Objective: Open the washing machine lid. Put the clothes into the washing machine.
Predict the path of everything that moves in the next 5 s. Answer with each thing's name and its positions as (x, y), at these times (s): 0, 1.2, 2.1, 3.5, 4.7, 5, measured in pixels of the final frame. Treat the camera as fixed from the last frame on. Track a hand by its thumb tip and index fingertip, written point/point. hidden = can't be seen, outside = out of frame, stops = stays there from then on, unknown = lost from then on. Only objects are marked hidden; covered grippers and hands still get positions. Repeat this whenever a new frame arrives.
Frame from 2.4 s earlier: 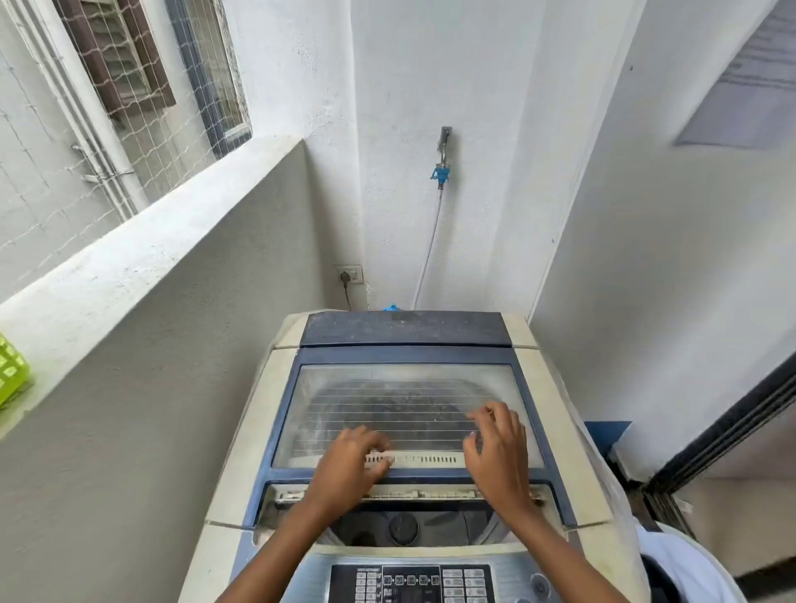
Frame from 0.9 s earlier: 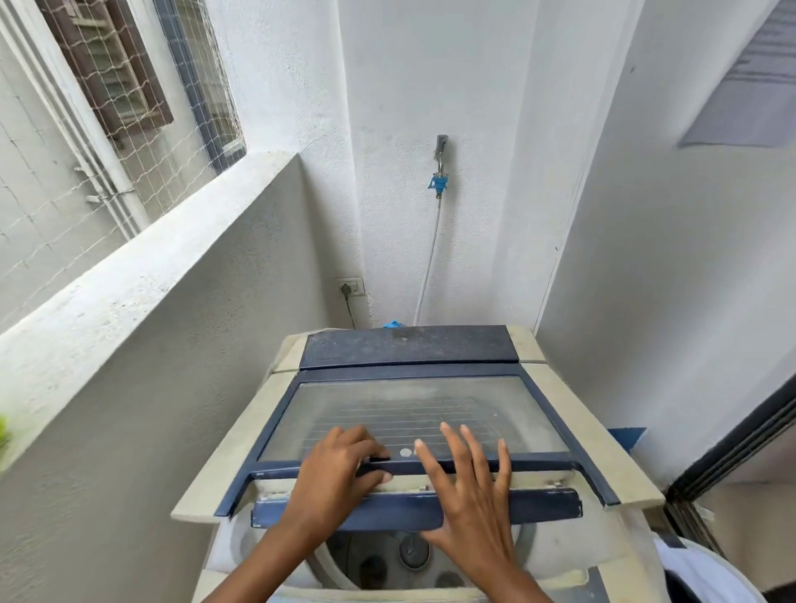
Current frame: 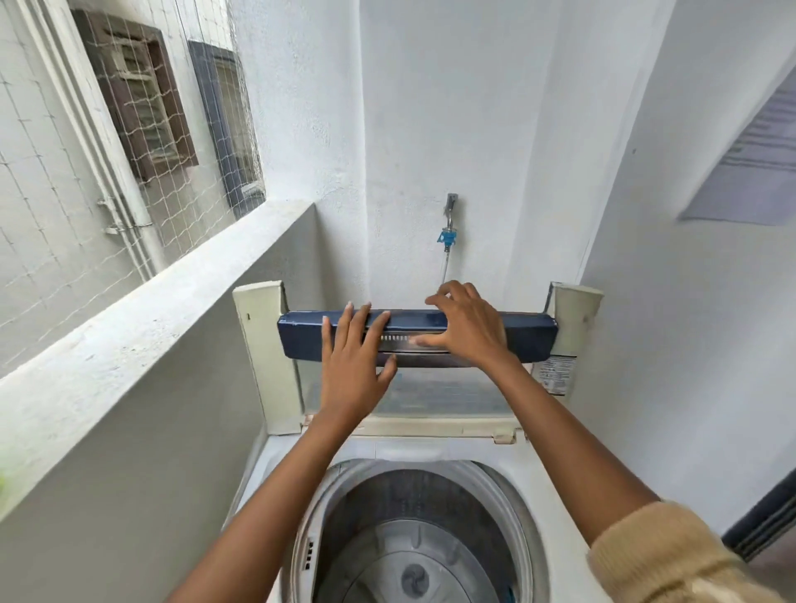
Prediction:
washing machine lid with blue handle: (417, 370) (396, 351) (432, 358) stops
black shirt: hidden hidden outside outside (771, 586) (674, 534)
left hand: (392, 355)/(383, 316) (375, 354)/(377, 310) outside outside (560, 477)/(608, 492) (483, 425)/(489, 416)
right hand: (409, 337)/(426, 296) (519, 394)/(518, 380) outside outside outside (736, 419)/(752, 387)

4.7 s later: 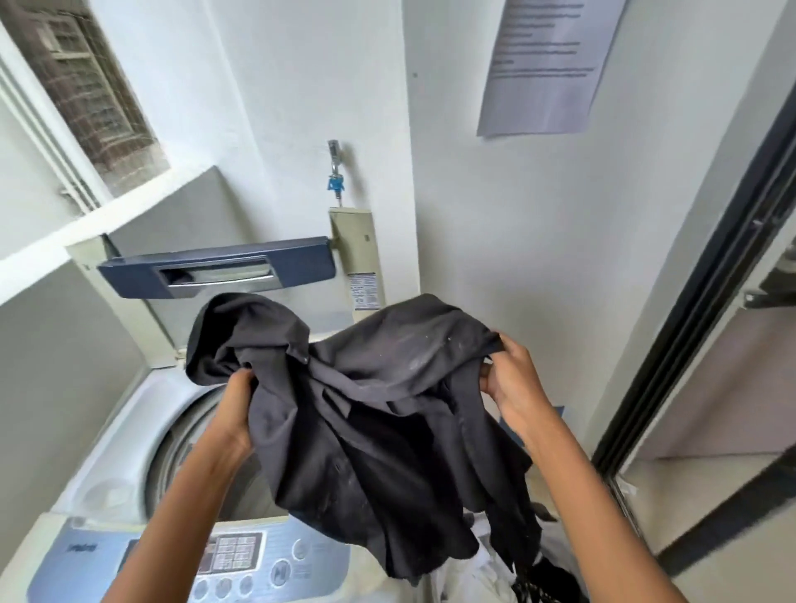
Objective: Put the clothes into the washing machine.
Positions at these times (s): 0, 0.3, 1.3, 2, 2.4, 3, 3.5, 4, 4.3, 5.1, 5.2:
black shirt: (379, 423) (302, 391) (159, 398) (192, 399) (212, 405) (193, 458) (178, 452) (183, 444) (177, 454) (163, 443) (169, 440)
left hand: (267, 367)/(280, 371) (170, 328)/(181, 321) (77, 327)/(89, 316) (160, 473)/(159, 469) (229, 480)/(232, 481) (31, 415)/(34, 401) (4, 402)/(1, 396) outside/(21, 364) (7, 378)/(19, 372) (21, 355)/(38, 354) (33, 358)/(38, 356)
right hand: (479, 351)/(466, 342) (383, 306)/(375, 277) (253, 423)/(264, 378) (196, 306)/(212, 307) (209, 330)/(224, 329) (323, 435)/(331, 402) (243, 363)/(243, 364) (324, 420)/(331, 382) (321, 403)/(321, 409) (235, 394)/(231, 402) (256, 368)/(249, 380)

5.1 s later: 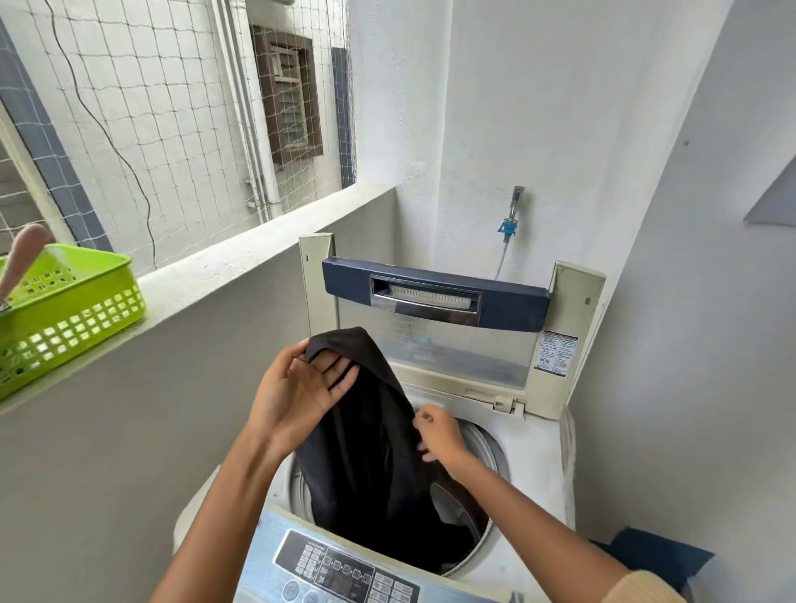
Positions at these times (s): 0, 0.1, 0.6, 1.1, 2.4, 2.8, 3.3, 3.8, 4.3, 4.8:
black shirt: (367, 454) (371, 452) (400, 424) (403, 447) (398, 525) stops
left hand: (321, 342)/(330, 344) (315, 343)/(326, 344) (312, 348)/(311, 367) (361, 373)/(353, 385) outside outside outside outside outside (782, 593)/(779, 569)
right hand: (417, 421)/(414, 429) (444, 402)/(437, 413) (473, 326)/(474, 303) (474, 367)/(470, 349) outside outside outside outside outside outside

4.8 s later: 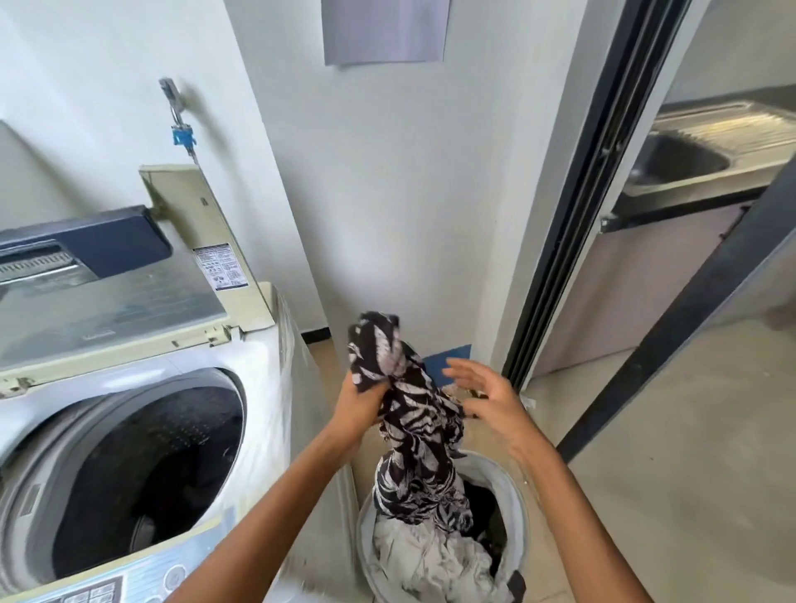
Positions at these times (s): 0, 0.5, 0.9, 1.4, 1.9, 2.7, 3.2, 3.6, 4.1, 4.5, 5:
black and white leaf-print pants: (410, 429) (271, 351) (123, 422) (71, 417) (54, 439) (46, 432) (15, 442) (11, 395) outside outside (126, 447)
left hand: (395, 374)/(396, 356) (158, 318)/(207, 301) (6, 414)/(33, 406) outside outside outside outside outside outside outside outside
right hand: (459, 407)/(444, 362) (342, 411)/(338, 406) (124, 381)/(153, 336) (10, 376)/outside outside (78, 198)/(83, 247) outside/(3, 395) outside outside outside (117, 355)/(106, 350)

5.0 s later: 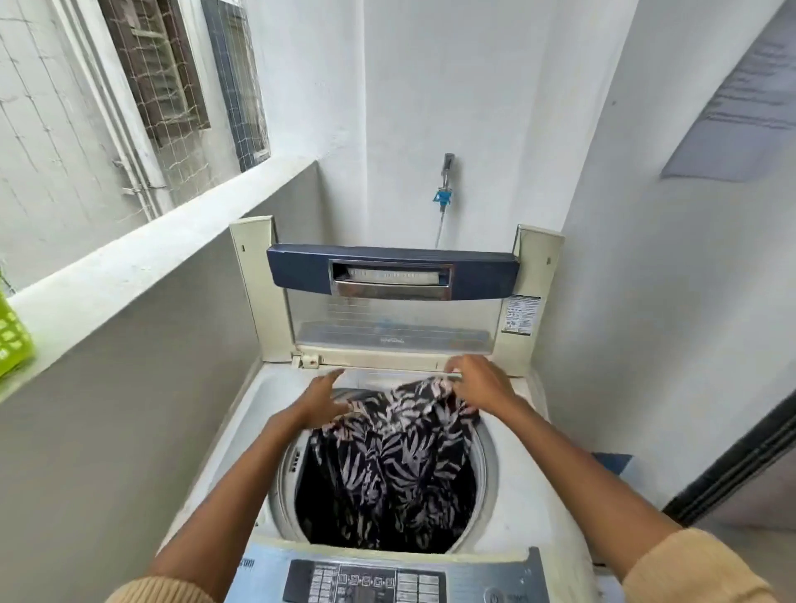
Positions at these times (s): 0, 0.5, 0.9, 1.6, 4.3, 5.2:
black and white leaf-print pants: (392, 460) (368, 504) stops
white T-shirt: hidden outside outside outside (468, 435) (420, 442)
left hand: (349, 412)/(341, 372) (494, 414)/(498, 413) (707, 572)/(689, 577) outside (408, 369)/(413, 380) (413, 380)/(405, 360)
right hand: (461, 382)/(444, 374) (518, 416)/(512, 414) (693, 576)/(687, 575) outside (573, 481)/(577, 444) (445, 398)/(444, 341)

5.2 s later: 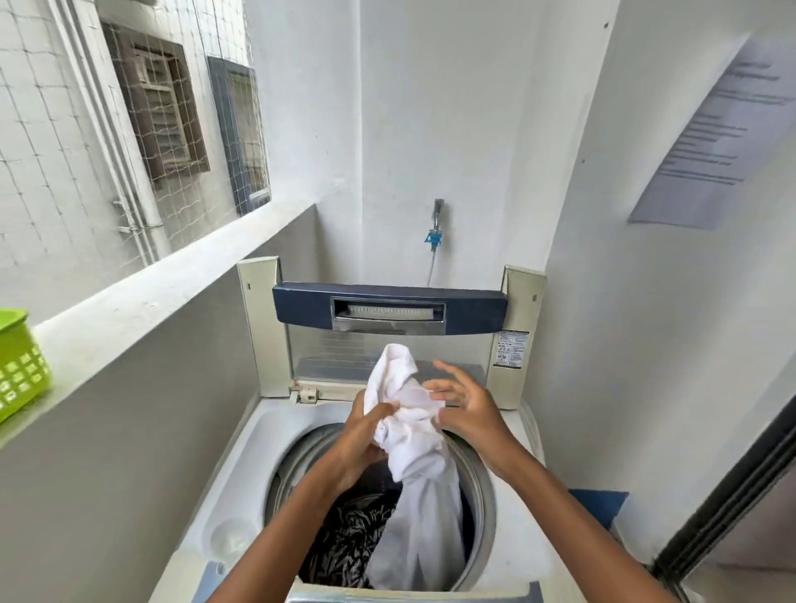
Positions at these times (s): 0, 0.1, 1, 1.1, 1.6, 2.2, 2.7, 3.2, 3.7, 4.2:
white T-shirt: (410, 466) (407, 459) (389, 431) (386, 431) (375, 393) (385, 497) (385, 497) hidden hidden hidden
left hand: (402, 404)/(394, 386) (396, 396)/(399, 388) (302, 362)/(300, 367) (299, 346)/(284, 359) (236, 284)/(233, 317) (349, 431)/(358, 426) (585, 470)/(589, 473) outside outside outside
right hand: (433, 421)/(431, 365) (437, 415)/(433, 372) (467, 336)/(458, 322) (460, 343)/(451, 323) (490, 290)/(479, 284) (448, 460)/(437, 436) (603, 485)/(591, 481) outside outside outside

